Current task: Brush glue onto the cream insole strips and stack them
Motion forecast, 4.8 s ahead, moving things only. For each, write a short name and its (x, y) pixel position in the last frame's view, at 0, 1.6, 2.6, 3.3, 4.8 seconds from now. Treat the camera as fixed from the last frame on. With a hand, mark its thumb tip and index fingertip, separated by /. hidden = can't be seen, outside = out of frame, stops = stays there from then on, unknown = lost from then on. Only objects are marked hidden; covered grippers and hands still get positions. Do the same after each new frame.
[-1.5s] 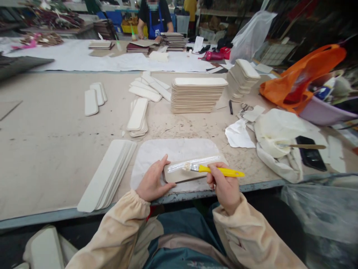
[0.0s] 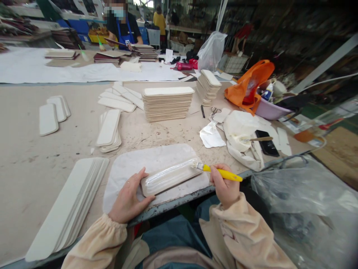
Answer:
yellow glue brush: (217, 172) (220, 174) (211, 173) (208, 159) (180, 175)
cream insole strip: (60, 206) (66, 203) (151, 206) (174, 178) (174, 177)
left hand: (151, 195)/(144, 169) (61, 208)/(51, 201) (142, 219)/(140, 219) (148, 185)/(143, 179) (150, 182)/(145, 178)
right hand: (212, 168)/(211, 170) (214, 169)/(213, 166) (203, 188)/(207, 177) (197, 159)/(203, 158) (172, 184)/(175, 179)

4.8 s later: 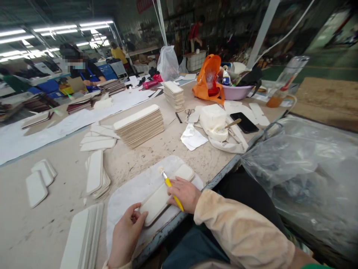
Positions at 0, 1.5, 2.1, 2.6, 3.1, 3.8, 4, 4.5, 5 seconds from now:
yellow glue brush: (172, 190) (175, 135) (181, 135) (179, 135) (180, 135) (180, 135) (179, 134) (172, 111) (157, 95)
beige insole board: (168, 198) (160, 182) (171, 181) (171, 184) (174, 178) (174, 182) (174, 181) (142, 148) (134, 114)
cream insole strip: (166, 195) (161, 180) (171, 180) (172, 183) (174, 177) (174, 181) (174, 181) (143, 148) (134, 112)
left hand: (146, 210)/(142, 207) (157, 199)/(159, 191) (170, 195)/(172, 190) (167, 197)/(171, 191) (174, 205)/(176, 198) (174, 206)/(177, 203) (174, 206)/(176, 204) (123, 167)/(125, 162) (114, 118)/(109, 117)
right hand: (167, 203)/(169, 196) (166, 146)/(175, 137) (171, 143)/(179, 136) (170, 143)/(178, 137) (171, 143)/(180, 136) (171, 142)/(179, 136) (170, 143)/(178, 136) (162, 119)/(170, 115) (152, 99)/(155, 96)

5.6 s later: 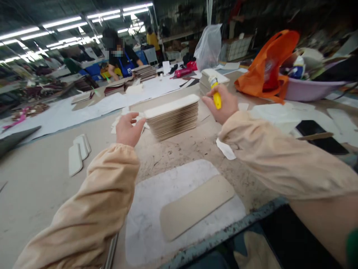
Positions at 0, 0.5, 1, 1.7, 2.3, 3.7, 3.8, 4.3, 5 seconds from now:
yellow glue brush: (215, 93) (258, 210) (197, 227) (216, 203) (228, 212) (208, 251) (194, 265) (227, 212) (220, 209)
left hand: (145, 122)/(138, 119) (177, 246)/(164, 216) (175, 241)/(159, 209) (175, 238)/(160, 209) (175, 239)/(162, 209) stops
right hand: (204, 100)/(210, 98) (250, 207)/(242, 199) (193, 224)/(192, 224) (211, 198)/(211, 201) (220, 208)/(220, 210) (202, 252)/(204, 252) (188, 267)/(188, 267) (216, 207)/(219, 213) (213, 206)/(214, 211)

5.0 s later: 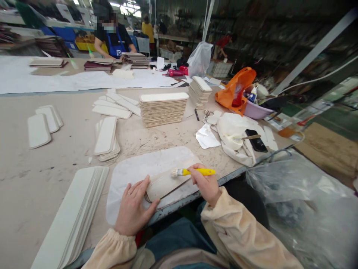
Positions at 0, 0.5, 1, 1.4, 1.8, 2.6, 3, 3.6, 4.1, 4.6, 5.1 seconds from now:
yellow glue brush: (194, 172) (210, 162) (186, 196) (214, 165) (179, 191) (179, 187) (199, 177) (220, 166) (222, 164) (218, 170) (210, 159)
cream insole strip: (64, 218) (64, 218) (64, 218) (64, 218) (64, 218) (64, 218) (64, 218) (69, 212) (55, 207) (202, 203) (184, 175)
left hand: (156, 199)/(149, 178) (156, 198)/(150, 178) (156, 199)/(150, 177) (156, 199)/(150, 179) (156, 199)/(150, 178) (157, 200)/(149, 177) (159, 204)/(151, 180) (63, 220)/(51, 215) (53, 222)/(46, 222) (185, 211)/(183, 210) (151, 191)/(146, 183)
right hand: (189, 169)/(189, 175) (207, 159)/(206, 163) (185, 198)/(184, 199) (208, 164)/(206, 167) (177, 195)/(177, 195) (175, 185)/(173, 189) unknown

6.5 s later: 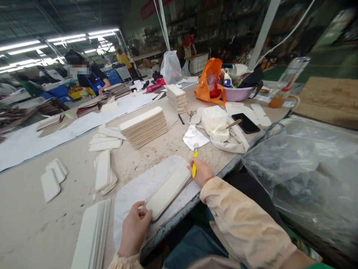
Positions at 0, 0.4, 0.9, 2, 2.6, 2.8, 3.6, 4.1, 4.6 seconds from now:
yellow glue brush: (195, 161) (184, 169) (195, 164) (195, 161) (185, 136) (187, 135) (186, 137) (186, 139) (189, 137)
beige insole board: (169, 194) (169, 194) (169, 194) (167, 193) (177, 177) (181, 175) (180, 174) (183, 175) (183, 173)
cream insole strip: (168, 191) (165, 195) (168, 190) (167, 191) (176, 177) (180, 175) (179, 174) (183, 175) (183, 173)
left hand: (150, 209)/(145, 204) (150, 209)/(146, 204) (150, 208)/(146, 204) (148, 210)/(143, 199) (177, 190)/(176, 187) (179, 187)/(179, 185) (181, 185)/(180, 184) (184, 185)/(183, 184) (183, 188)/(185, 187)
right hand: (189, 166)/(190, 165) (180, 178)/(179, 177) (187, 171)/(190, 167) (184, 168)/(191, 163) (174, 142)/(182, 139) (177, 140)/(184, 138) (176, 141)/(183, 138) (177, 141)/(184, 139) (178, 143)/(187, 138)

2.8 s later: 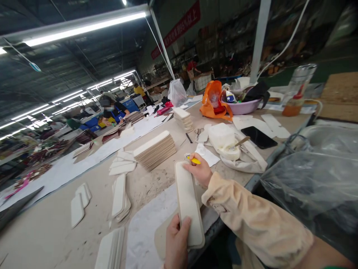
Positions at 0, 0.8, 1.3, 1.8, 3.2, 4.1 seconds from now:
yellow glue brush: (193, 159) (192, 161) (192, 163) (195, 160) (196, 158) (170, 125)
beige insole board: (189, 204) (188, 203) (192, 204) (192, 201) (188, 203) (150, 142)
cream insole strip: (189, 203) (188, 202) (192, 203) (192, 200) (188, 203) (150, 140)
left hand: (190, 217)/(190, 214) (191, 215)/(191, 212) (195, 215)/(195, 212) (195, 219)/(197, 216) (189, 230)/(191, 227) (132, 147)/(131, 146)
right hand: (183, 165)/(190, 161) (182, 166)/(189, 162) (183, 166)/(190, 163) (184, 168)/(194, 162) (186, 165)/(194, 160) (164, 129)/(167, 126)

